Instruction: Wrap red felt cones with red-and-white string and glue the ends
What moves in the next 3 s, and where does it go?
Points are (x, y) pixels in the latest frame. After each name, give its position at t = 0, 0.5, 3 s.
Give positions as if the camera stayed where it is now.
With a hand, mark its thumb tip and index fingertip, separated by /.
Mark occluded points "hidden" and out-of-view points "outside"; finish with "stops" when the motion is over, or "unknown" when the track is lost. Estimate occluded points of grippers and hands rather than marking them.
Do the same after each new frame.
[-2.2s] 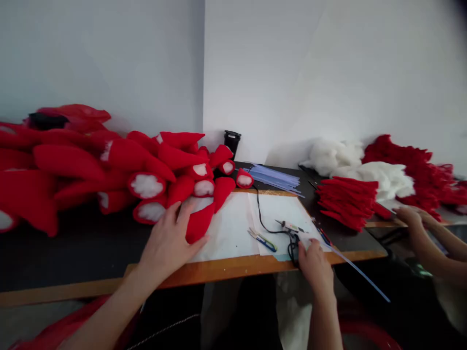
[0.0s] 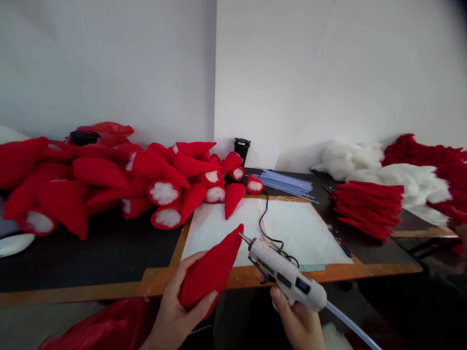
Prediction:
red stuffed felt cone: (211, 270) hidden (128, 279)
white hot glue gun: (286, 274) (292, 272) (311, 243)
right hand: (269, 290)/(266, 269) (278, 286)/(267, 273) (312, 244)/(314, 246)

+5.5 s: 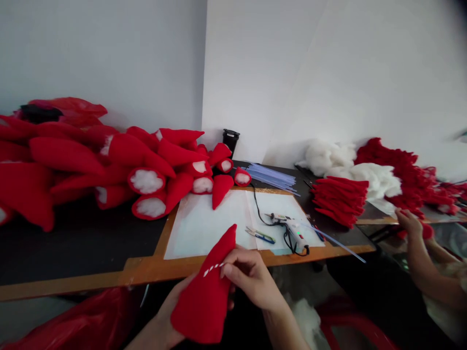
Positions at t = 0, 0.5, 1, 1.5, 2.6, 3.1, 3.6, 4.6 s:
red stuffed felt cone: (207, 292) (210, 281) (212, 282) (215, 279) (202, 300) (204, 296) (213, 278) (224, 261)
red-and-white twisted string: (215, 268) (234, 253) (240, 246) (233, 249) (225, 245) (219, 251) (212, 276) (226, 247)
left hand: (205, 265)/(214, 269) (224, 273)/(224, 240) (222, 272)/(220, 254) (222, 273)/(230, 253) (203, 276)/(199, 245) (206, 271)/(203, 246) (213, 261)/(206, 241) (220, 261)/(219, 259)
right hand: (225, 270)/(223, 281) (242, 254)/(231, 254) (247, 243)/(252, 251) (238, 239)/(244, 247) (231, 246)/(233, 257) (226, 261)/(225, 271) unknown

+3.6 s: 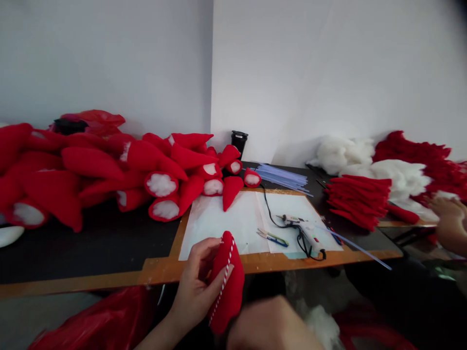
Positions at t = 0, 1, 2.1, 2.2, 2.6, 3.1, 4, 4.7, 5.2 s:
red stuffed felt cone: (227, 281) (237, 263) (240, 281) (240, 282) (241, 281) (241, 286) (247, 287) (252, 291) (258, 293)
red-and-white twisted string: (225, 278) (238, 249) (238, 248) (239, 248) (244, 255) (245, 256) (250, 265) (253, 266) (259, 271)
left hand: (226, 264)/(218, 242) (233, 264)/(232, 261) (232, 254)/(232, 264) (231, 253)/(232, 265) (235, 256)/(236, 267) (237, 256)/(237, 272) (240, 266)/(245, 274) (243, 267)/(245, 277) (243, 270)/(244, 281)

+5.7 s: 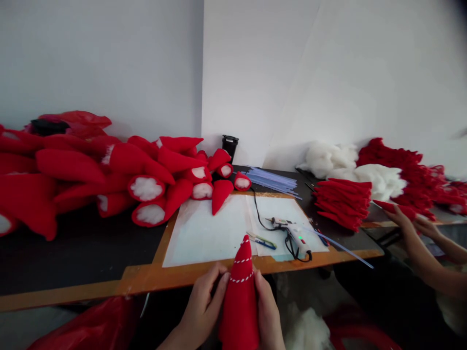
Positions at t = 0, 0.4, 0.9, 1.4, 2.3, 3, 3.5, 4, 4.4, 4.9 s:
red stuffed felt cone: (240, 296) (239, 293) (238, 287) (246, 290) (251, 290) (244, 250) (272, 259) (296, 295) (296, 286) (300, 252)
red-and-white twisted string: (241, 278) (239, 274) (239, 273) (245, 280) (249, 281) (245, 258) (270, 261) (288, 292) (299, 269) (289, 262)
left hand: (228, 274)/(231, 286) (227, 274)/(231, 285) (227, 275)/(231, 285) (228, 281)/(232, 291) (232, 282)/(234, 294) (242, 303)/(247, 305) (260, 281)/(257, 291) (258, 260)/(251, 272) (263, 276)/(260, 287) (268, 333)/(275, 341)
right hand: (252, 275)/(244, 267) (254, 274)/(247, 262) (254, 273)/(248, 262) (255, 282)/(250, 260) (262, 264)/(249, 264) (256, 240)/(258, 231) (273, 257)/(286, 246) (322, 285)/(309, 256) (322, 266)/(302, 249) (304, 246)/(317, 240)

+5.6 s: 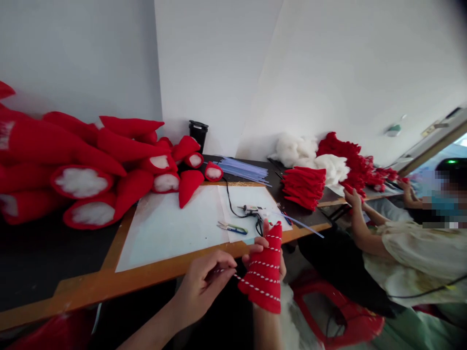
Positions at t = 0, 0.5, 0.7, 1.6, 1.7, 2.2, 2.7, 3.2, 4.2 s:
red stuffed felt cone: (265, 272) (254, 269) (227, 252) (220, 274) (221, 273) (215, 268) (215, 267) (214, 268) (214, 272)
red-and-white twisted string: (261, 278) (253, 279) (228, 257) (220, 275) (220, 275) (214, 274) stops
left hand: (230, 267)/(234, 269) (234, 296)/(241, 286) (211, 277)/(222, 271) (201, 293)/(214, 282) (203, 295)/(215, 283) (193, 287)/(202, 278) (188, 289)/(198, 281) (189, 292)/(198, 284) (190, 298)/(200, 289)
right hand: (281, 250)/(269, 225) (259, 232)/(252, 219) (238, 231)/(234, 219) (215, 254)/(216, 253) (213, 257)/(217, 251) (235, 241)/(228, 238) (227, 252)/(229, 237) (222, 238)/(227, 219) (216, 271)/(218, 236)

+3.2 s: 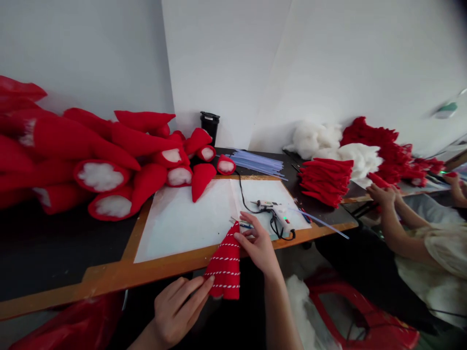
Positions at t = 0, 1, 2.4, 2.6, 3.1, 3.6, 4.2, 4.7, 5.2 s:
red stuffed felt cone: (226, 264) (226, 270) (221, 244) (212, 235) (213, 239) stops
white hot glue gun: (282, 216) (282, 216) (282, 216) (282, 216) (289, 211) (298, 275) (267, 287) (259, 285) (259, 284)
red-and-white twisted string: (225, 271) (227, 272) (221, 239) (212, 234) (212, 236) stops
left hand: (202, 287)/(211, 281) (203, 294)/(213, 286) (217, 255)/(226, 245) (214, 252)/(224, 245) (214, 254)/(220, 245) (210, 255)/(218, 251) stops
right hand: (235, 235)/(239, 215) (228, 269)/(230, 232) (234, 256)/(225, 250) (234, 256)/(227, 249) (288, 220)/(291, 218) (276, 279)/(280, 263) (260, 301)/(264, 282) (250, 294)/(253, 303) (250, 293)/(248, 297)

